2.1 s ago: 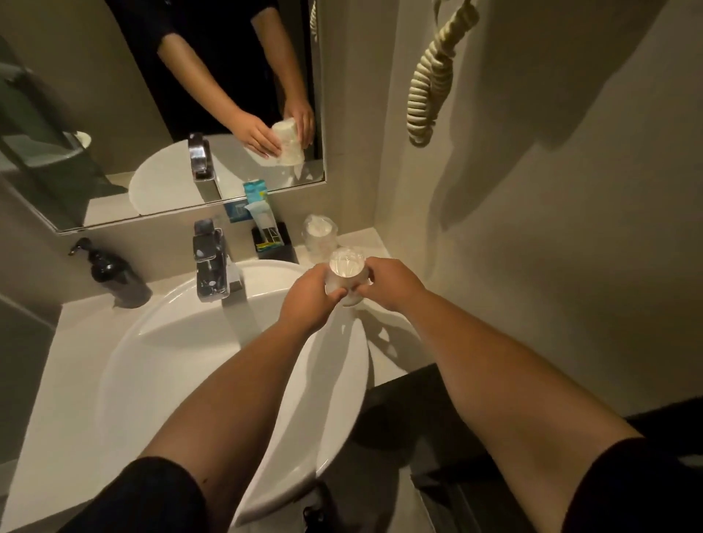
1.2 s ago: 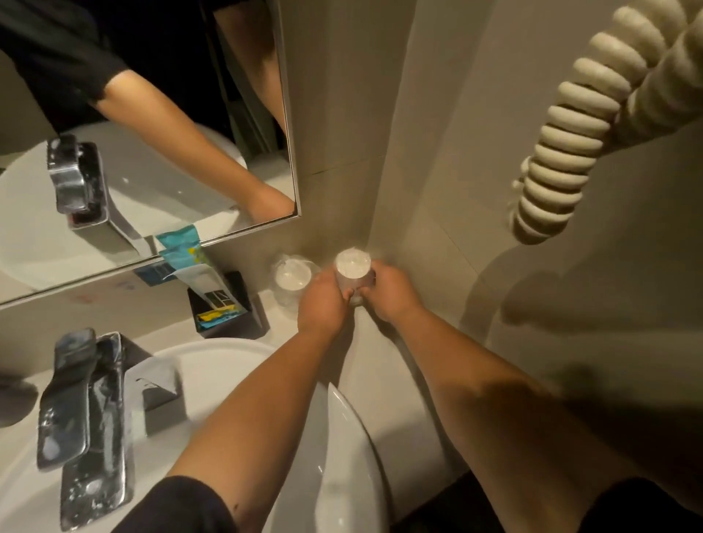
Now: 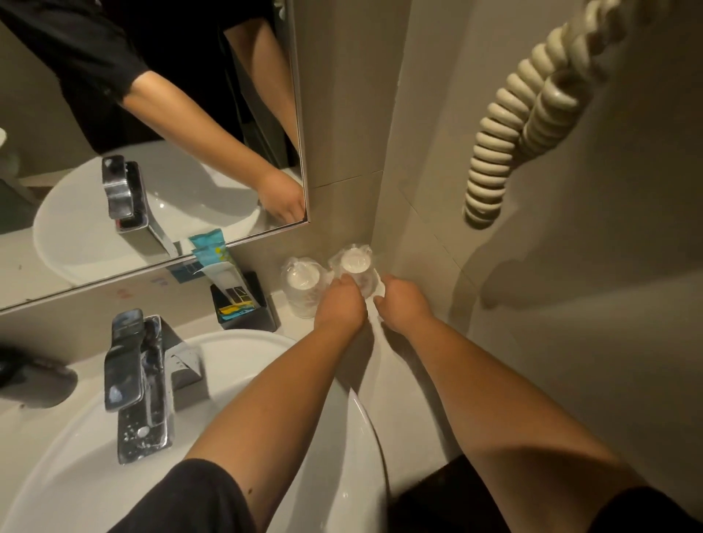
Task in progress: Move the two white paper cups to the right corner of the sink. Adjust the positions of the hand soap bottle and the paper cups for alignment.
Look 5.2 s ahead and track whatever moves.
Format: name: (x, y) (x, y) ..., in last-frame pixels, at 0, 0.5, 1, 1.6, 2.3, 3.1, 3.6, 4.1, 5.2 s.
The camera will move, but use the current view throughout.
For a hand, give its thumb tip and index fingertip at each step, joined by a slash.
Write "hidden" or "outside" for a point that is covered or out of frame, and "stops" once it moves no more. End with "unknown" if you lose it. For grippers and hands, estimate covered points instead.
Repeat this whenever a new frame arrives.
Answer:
dark pump soap bottle: (33, 379) (33, 379) (33, 379) (33, 379) (33, 379) (19, 372) (23, 371) (61, 358) (101, 344)
left hand: (351, 300)/(348, 285) (363, 354)/(348, 330) (312, 463)/(288, 437) outside outside outside outside (26, 373)/(25, 352) (72, 354)/(66, 334)
right hand: (382, 296)/(382, 289) (381, 352)/(385, 327) (359, 449)/(360, 396) outside outside/(2, 463) outside/(22, 359) (10, 384)/(23, 350) (56, 369)/(57, 349) (98, 347)/(94, 339)

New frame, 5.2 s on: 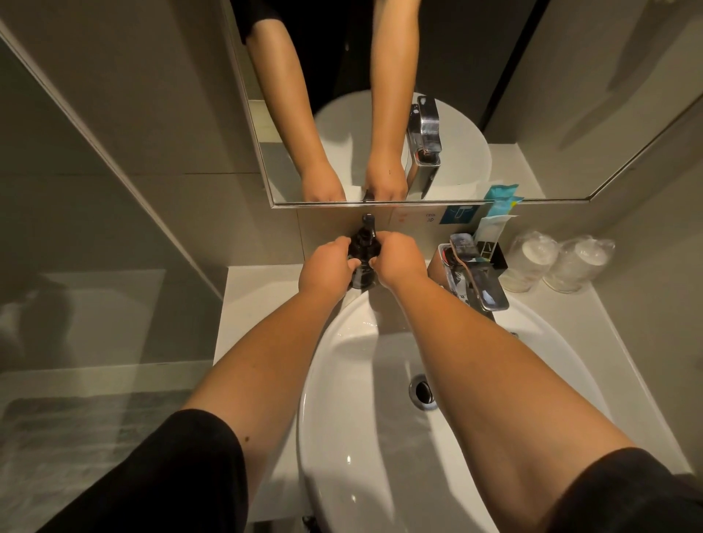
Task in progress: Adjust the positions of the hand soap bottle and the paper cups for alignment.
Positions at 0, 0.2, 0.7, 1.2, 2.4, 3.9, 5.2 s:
white paper cup in plastic wrap: (529, 260) (529, 260) (529, 260) (529, 260) (529, 260) (545, 266) (589, 256)
left hand: (355, 256)/(346, 238) (356, 255)/(347, 240) (358, 256)/(347, 241) (357, 268)/(338, 250) (509, 448)/(482, 409) (518, 332)/(497, 293) (517, 331)/(495, 294)
right hand: (375, 257)/(369, 249) (376, 256)/(368, 248) (378, 257)/(370, 251) (381, 268)/(383, 246) (514, 456)/(522, 402) (535, 266)/(530, 243) (619, 266)/(597, 246)

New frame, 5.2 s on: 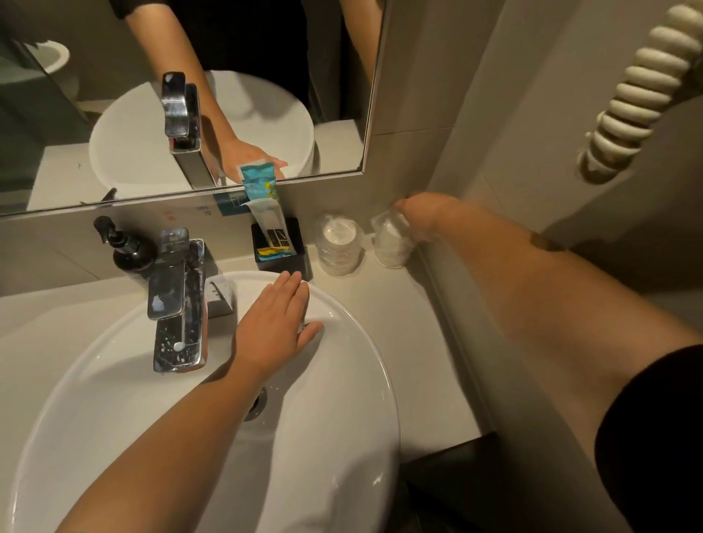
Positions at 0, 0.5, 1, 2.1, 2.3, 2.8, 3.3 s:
right hand: (416, 235)/(402, 217) (406, 230)/(393, 214) (397, 223)/(392, 218) (310, 256)/(307, 257) (314, 256)/(307, 256) (313, 255)/(306, 255) (310, 262)/(305, 246)

